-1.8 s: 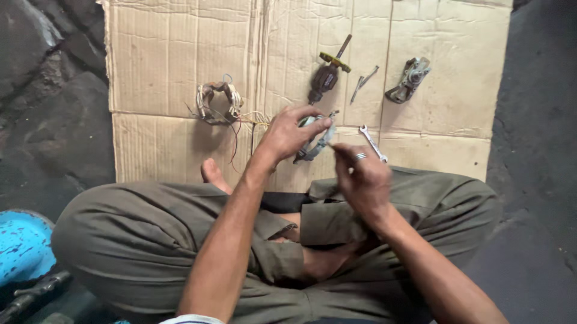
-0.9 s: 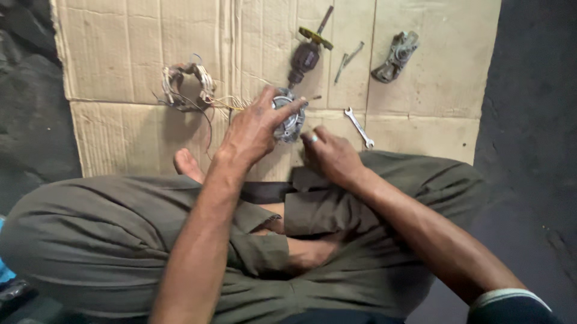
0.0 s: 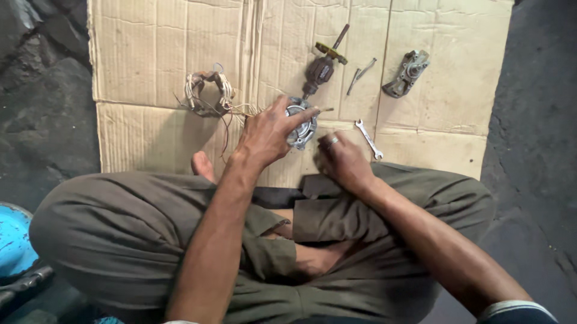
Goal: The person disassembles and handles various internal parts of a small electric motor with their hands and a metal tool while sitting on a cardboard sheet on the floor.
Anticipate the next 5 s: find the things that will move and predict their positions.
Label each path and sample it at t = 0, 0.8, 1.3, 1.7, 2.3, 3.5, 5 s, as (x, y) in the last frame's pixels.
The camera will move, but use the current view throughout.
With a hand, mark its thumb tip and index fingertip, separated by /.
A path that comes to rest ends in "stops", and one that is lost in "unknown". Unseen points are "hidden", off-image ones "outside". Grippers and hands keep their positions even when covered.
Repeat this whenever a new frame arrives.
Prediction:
left hand: (281, 133)/(316, 111) (281, 141)/(317, 114) (286, 155)/(313, 115) (289, 155)/(310, 115) (295, 146)/(293, 104) stops
right hand: (318, 157)/(321, 145) (311, 168)/(314, 160) (314, 160)/(316, 150) (314, 163)/(316, 154) (316, 165)/(317, 154) (312, 152)/(315, 141) (313, 157)/(315, 146)

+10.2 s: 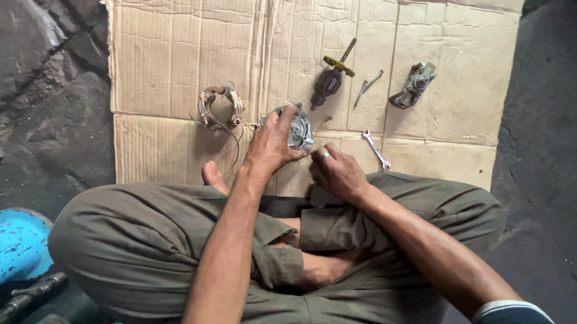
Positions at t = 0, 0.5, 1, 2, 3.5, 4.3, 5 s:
thin metal file tool: (311, 153) (315, 146) (318, 138) (315, 139) (316, 141) (309, 147) (312, 140)
left hand: (306, 153)/(294, 111) (288, 144)/(295, 109) (293, 145)/(289, 108) (298, 139)/(289, 108) (293, 143)/(287, 112) (297, 141)/(285, 109) (292, 145)/(283, 111)
right hand: (313, 168)/(316, 159) (318, 159)/(321, 153) (318, 154)/(323, 146) (309, 160)/(313, 153) (315, 155)/(321, 150) (309, 163)/(313, 155) (312, 157)/(315, 151)

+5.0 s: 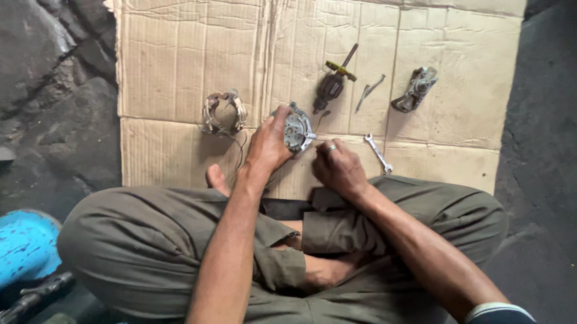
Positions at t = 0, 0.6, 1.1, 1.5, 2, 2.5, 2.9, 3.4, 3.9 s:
thin metal file tool: (317, 141) (310, 140) (310, 139) (309, 138) (310, 134) (310, 134) (307, 134) (309, 135) (308, 139)
right hand: (317, 158)/(321, 152) (309, 149)/(310, 144) (307, 149)/(308, 146) (309, 148)/(308, 143) (309, 144)/(310, 138) (308, 146)/(307, 140) (309, 143)/(307, 136) (309, 147)/(306, 138) (308, 153)/(305, 142)

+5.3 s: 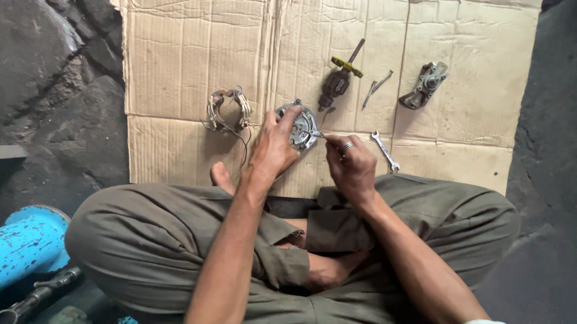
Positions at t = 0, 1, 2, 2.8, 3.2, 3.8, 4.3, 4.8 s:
round silver motor end housing: (299, 127) (284, 100) (256, 86) (294, 115) (302, 122) stops
thin metal file tool: (323, 137) (320, 147) (398, 137) (320, 140) (318, 135) (317, 129) stops
stator coil with wires: (228, 109) (228, 109) (213, 107) (181, 88) stops
left hand: (295, 148)/(299, 109) (273, 109)/(292, 86) (276, 103)/(234, 90) (296, 131)/(284, 104) (297, 140)/(297, 105) stops
right hand: (329, 144)/(329, 137) (324, 154)/(323, 147) (412, 116)/(415, 113) (325, 148)/(325, 140) (321, 142)/(320, 134) (320, 136)/(319, 129) (319, 136)/(317, 128) (315, 140)/(315, 132)

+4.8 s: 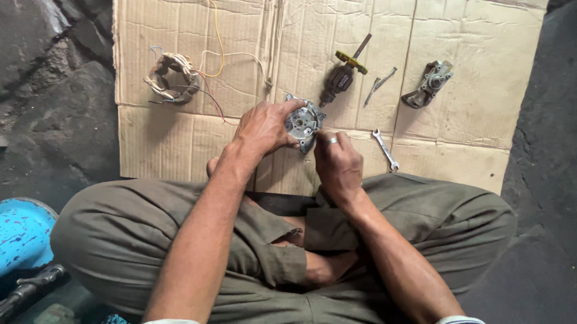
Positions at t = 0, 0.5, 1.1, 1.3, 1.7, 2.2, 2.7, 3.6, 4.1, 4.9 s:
round silver motor end housing: (302, 122) (302, 123) (302, 123) (301, 124) (304, 123) (304, 124) (305, 122) (307, 133) (303, 139) (305, 140)
thin metal file tool: (317, 131) (312, 135) (313, 132) (310, 135) (312, 132) (310, 133) (309, 135) (332, 146) (318, 151) (322, 148)
left hand: (297, 145)/(301, 103) (296, 144)/(301, 103) (298, 144)/(301, 104) (296, 145)/(302, 104) (296, 145)/(301, 105) (298, 146)/(302, 105) (297, 145)/(303, 105) (286, 145)/(279, 121) (294, 155)/(310, 122) (300, 154)/(311, 118)
right hand: (316, 143)/(315, 135) (313, 145)/(310, 136) (316, 138)/(315, 132) (311, 141)/(311, 136) (315, 141)/(312, 133) (315, 145)/(311, 134) (313, 147)/(307, 134) (334, 152)/(334, 144) (320, 158)/(320, 152) (323, 157)/(323, 151)

